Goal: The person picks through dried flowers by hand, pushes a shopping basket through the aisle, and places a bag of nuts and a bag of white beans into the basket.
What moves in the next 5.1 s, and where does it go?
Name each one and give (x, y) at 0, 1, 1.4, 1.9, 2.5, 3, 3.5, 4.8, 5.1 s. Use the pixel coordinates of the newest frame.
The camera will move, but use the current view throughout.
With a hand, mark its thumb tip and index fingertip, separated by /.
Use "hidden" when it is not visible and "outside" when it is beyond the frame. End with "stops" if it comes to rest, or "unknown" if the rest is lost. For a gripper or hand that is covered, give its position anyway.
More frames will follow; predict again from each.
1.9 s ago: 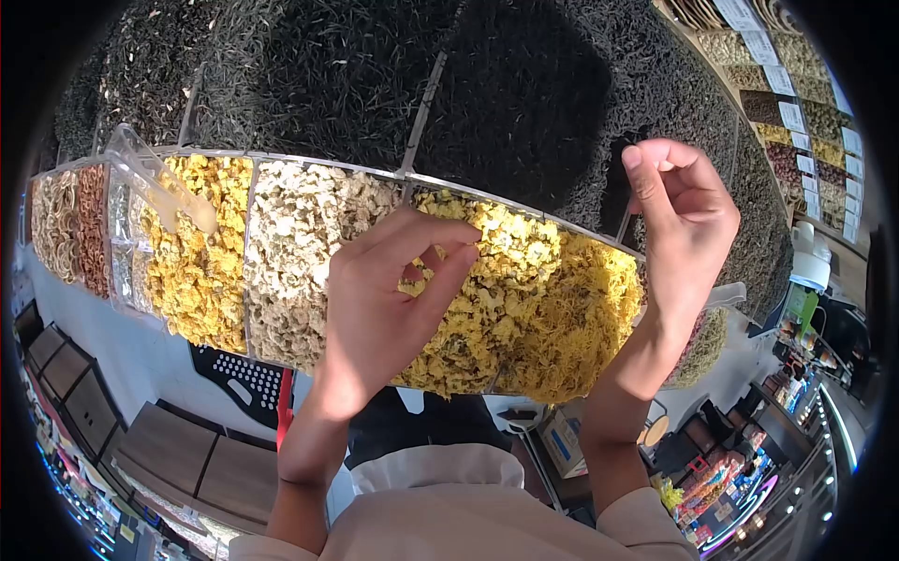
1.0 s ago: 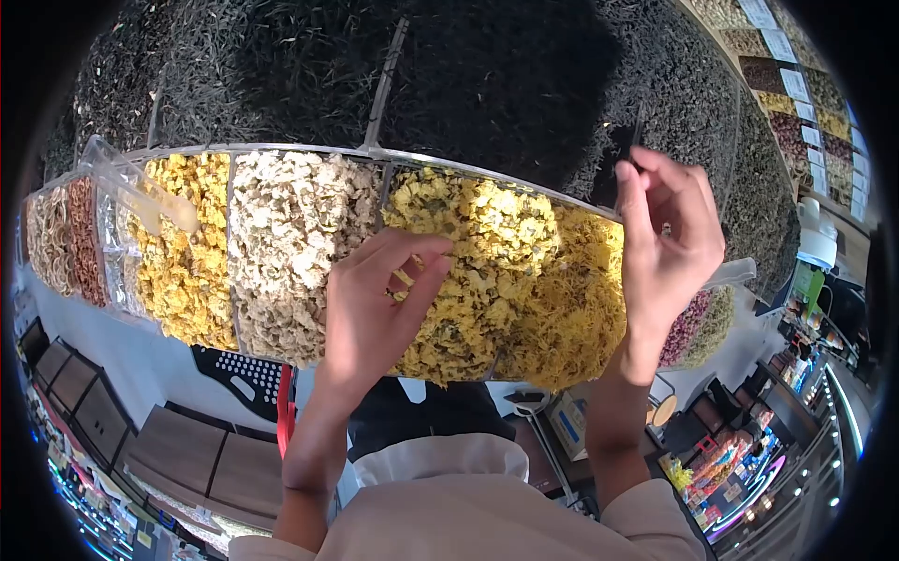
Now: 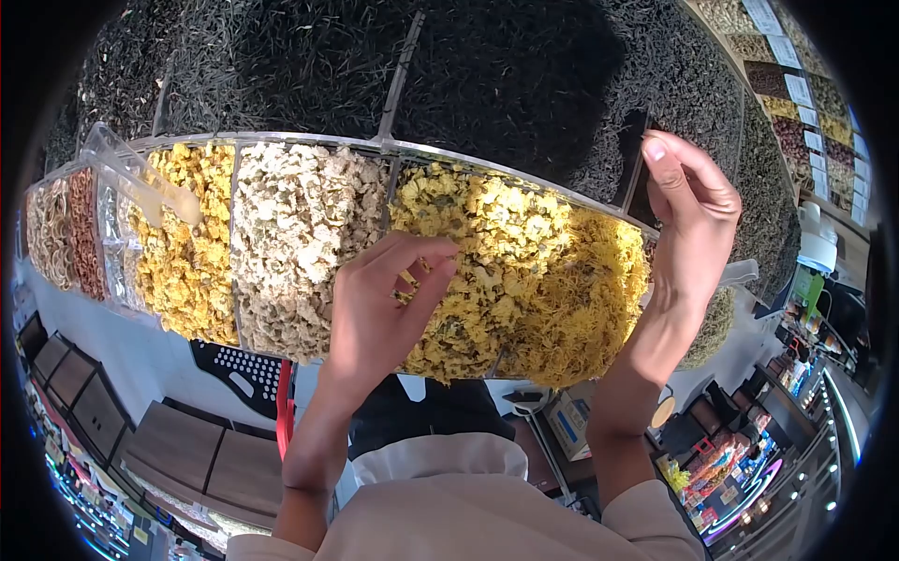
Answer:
left hand: (445, 266)/(451, 249) (463, 213)/(456, 169) (465, 231)/(462, 200) (463, 212)/(465, 189) (451, 229)/(448, 203) (453, 191)/(451, 175) (457, 183)/(446, 175) (455, 199)/(445, 199) (449, 206)/(441, 205)
right hand: (645, 146)/(649, 130) (524, 229)/(525, 205) (488, 235)/(482, 204) (483, 182)/(496, 181) (484, 184)/(485, 188) (481, 183)/(494, 183) (484, 184)/(486, 190) (495, 206)/(492, 207) (503, 217)/(503, 215)

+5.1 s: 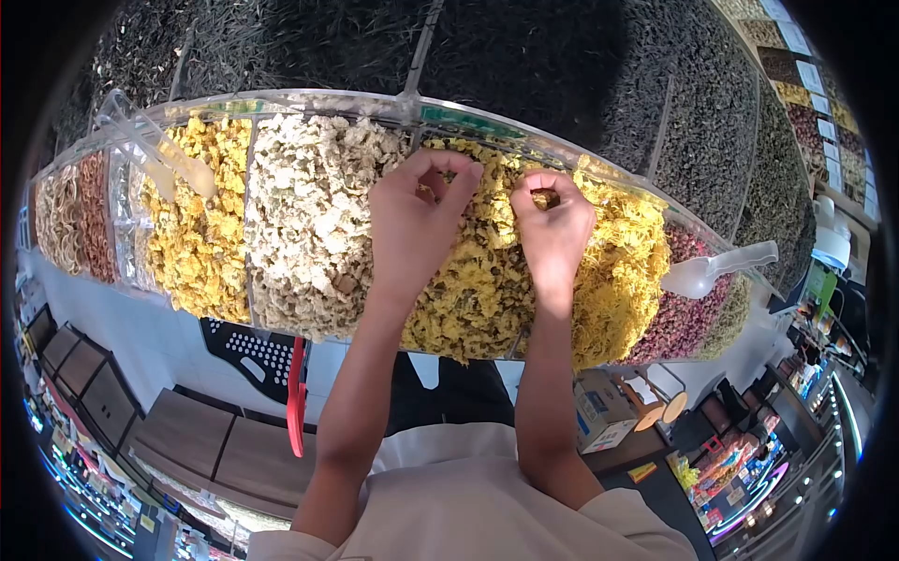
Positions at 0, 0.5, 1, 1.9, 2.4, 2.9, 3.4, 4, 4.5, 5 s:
left hand: (472, 173)/(464, 173) (503, 187)/(500, 172) (488, 191)/(485, 173) (439, 252)/(440, 239) (411, 287)/(412, 272) (402, 291)/(403, 276) (418, 298)/(419, 285) (396, 296)/(398, 281) (389, 299)/(390, 284) (402, 300)/(405, 285)
right hand: (525, 190)/(525, 187) (541, 196)/(545, 194) (543, 176)/(545, 165) (474, 171)/(476, 160) (472, 152)/(482, 139) (481, 184)/(478, 160) (444, 140)/(454, 139) (441, 144)/(459, 143) (479, 173)/(471, 170) (528, 209)/(496, 205)

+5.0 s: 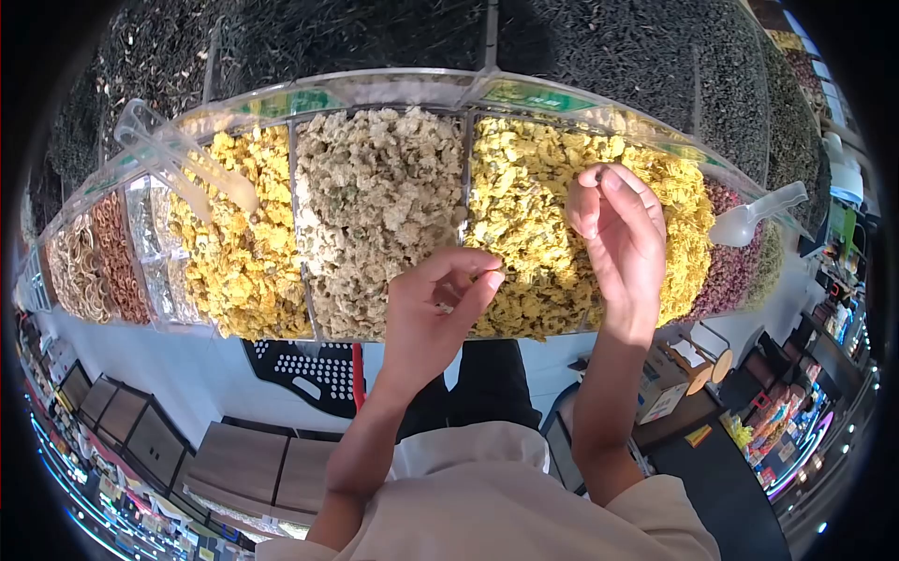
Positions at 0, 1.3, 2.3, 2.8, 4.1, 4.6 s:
small pale dried flower bud: (601, 174) (698, 192) (710, 163) (689, 183) hidden hidden
left hand: (492, 280)/(492, 266) (549, 103)/(540, 68) (467, 284)/(472, 265) (479, 284)/(482, 265) (563, 175)/(567, 137) (562, 182)/(564, 153)
right hand: (610, 173)/(581, 172) (713, 199)/(694, 186) (720, 173)/(713, 152) (697, 189)/(692, 175) (614, 180)/(611, 153) (592, 152)/(589, 147)

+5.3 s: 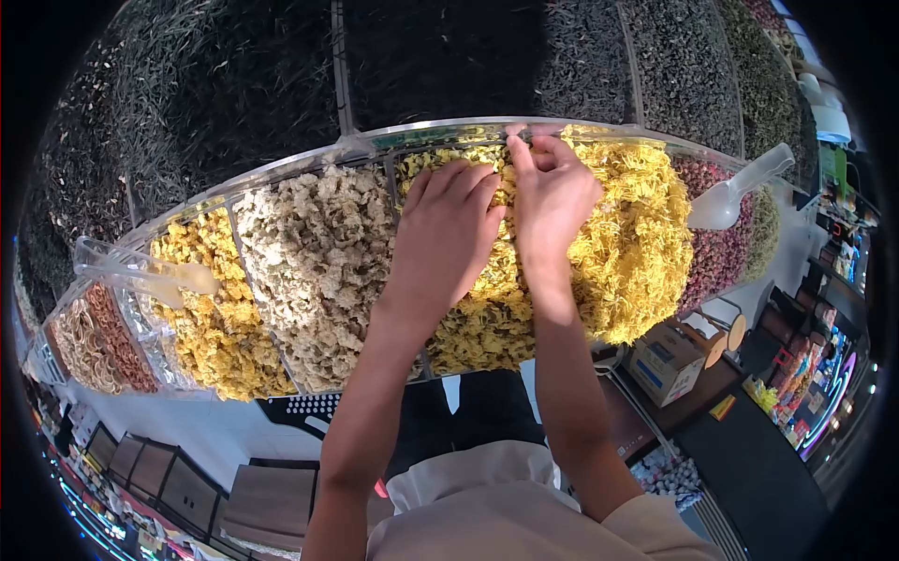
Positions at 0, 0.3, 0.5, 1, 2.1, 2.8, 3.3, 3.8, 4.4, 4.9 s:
left hand: (496, 209)/(493, 176) (495, 210)/(495, 175) (480, 192)/(474, 158) (488, 207)/(486, 182) (506, 207)/(493, 167) (525, 217)/(529, 203) (516, 205)/(518, 197) unknown
right hand: (518, 141)/(534, 143) (514, 142)/(517, 143) (517, 169)/(518, 169) (513, 172)/(517, 152) (556, 187)/(558, 176) (538, 226)/(540, 211) (557, 222)/(556, 205) (566, 232)/(566, 218) (534, 227)/(533, 214) (546, 237)/(549, 222)

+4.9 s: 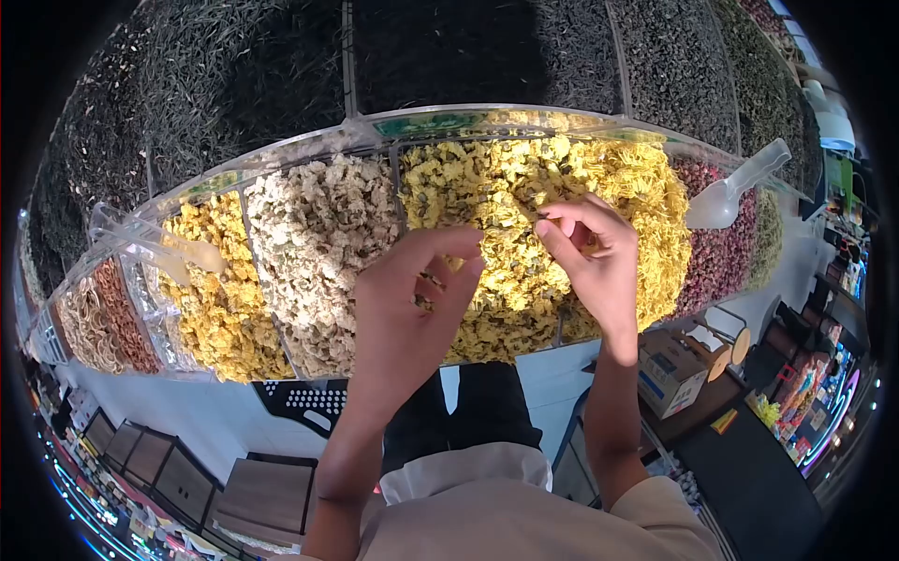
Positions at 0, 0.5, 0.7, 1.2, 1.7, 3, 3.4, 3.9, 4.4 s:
small dark dried leaf bit: (538, 216) (541, 232) (531, 232) (530, 230) (519, 204) hidden hidden hidden hidden
left hand: (470, 264)/(471, 231) (538, 244)/(532, 234) (531, 245)/(526, 235) (515, 234)/(513, 229) (510, 214)/(516, 213) (470, 294)/(466, 271) (475, 299)/(471, 275) (466, 294)/(466, 269) (476, 290)/(475, 266)
right hand: (541, 225)/(544, 211) (542, 241)/(545, 221) (541, 251)/(544, 223) (540, 244)/(538, 220) (611, 187)/(557, 157) (517, 206)/(521, 190) (524, 203)/(527, 204) (560, 204)/(559, 183) (527, 227)/(521, 210)

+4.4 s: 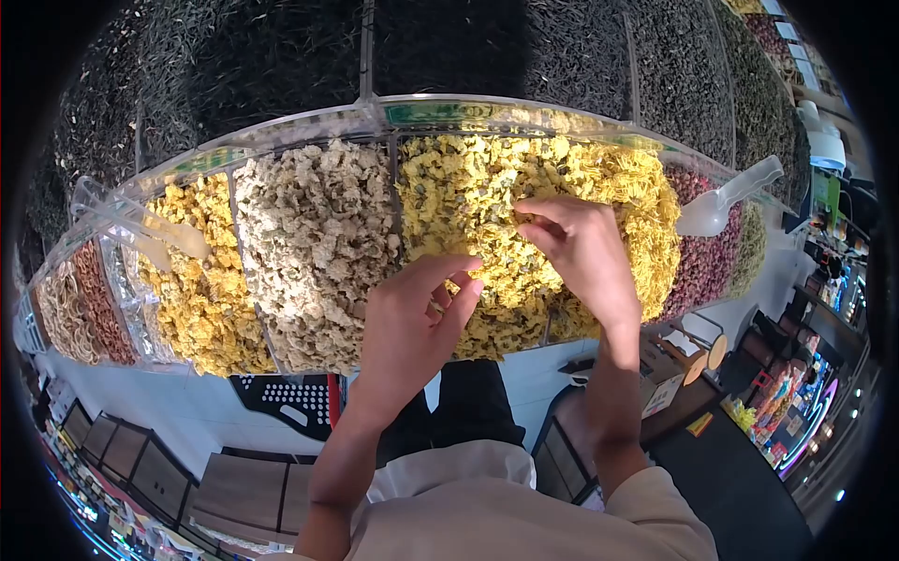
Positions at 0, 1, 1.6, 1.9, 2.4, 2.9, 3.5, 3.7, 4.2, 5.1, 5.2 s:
left hand: (475, 285)/(475, 261) (470, 287)/(470, 262) (480, 296)/(480, 271) (465, 293)/(465, 269) (472, 281)/(465, 248) (490, 237)/(430, 182) (456, 225)/(404, 172) (459, 227)/(410, 171) (469, 233)/(431, 178) (468, 206)/(439, 157) (469, 211)/(445, 164)
right hand: (526, 225)/(521, 207) (535, 234)/(536, 224) (659, 26)/outside (584, 190)/(585, 170) (546, 207)/(551, 186) (511, 220)/(505, 194) (469, 184)/(469, 162) (470, 174)/(472, 168) (524, 191)/(530, 182) (490, 162)/(492, 153) (448, 152)/(458, 163)

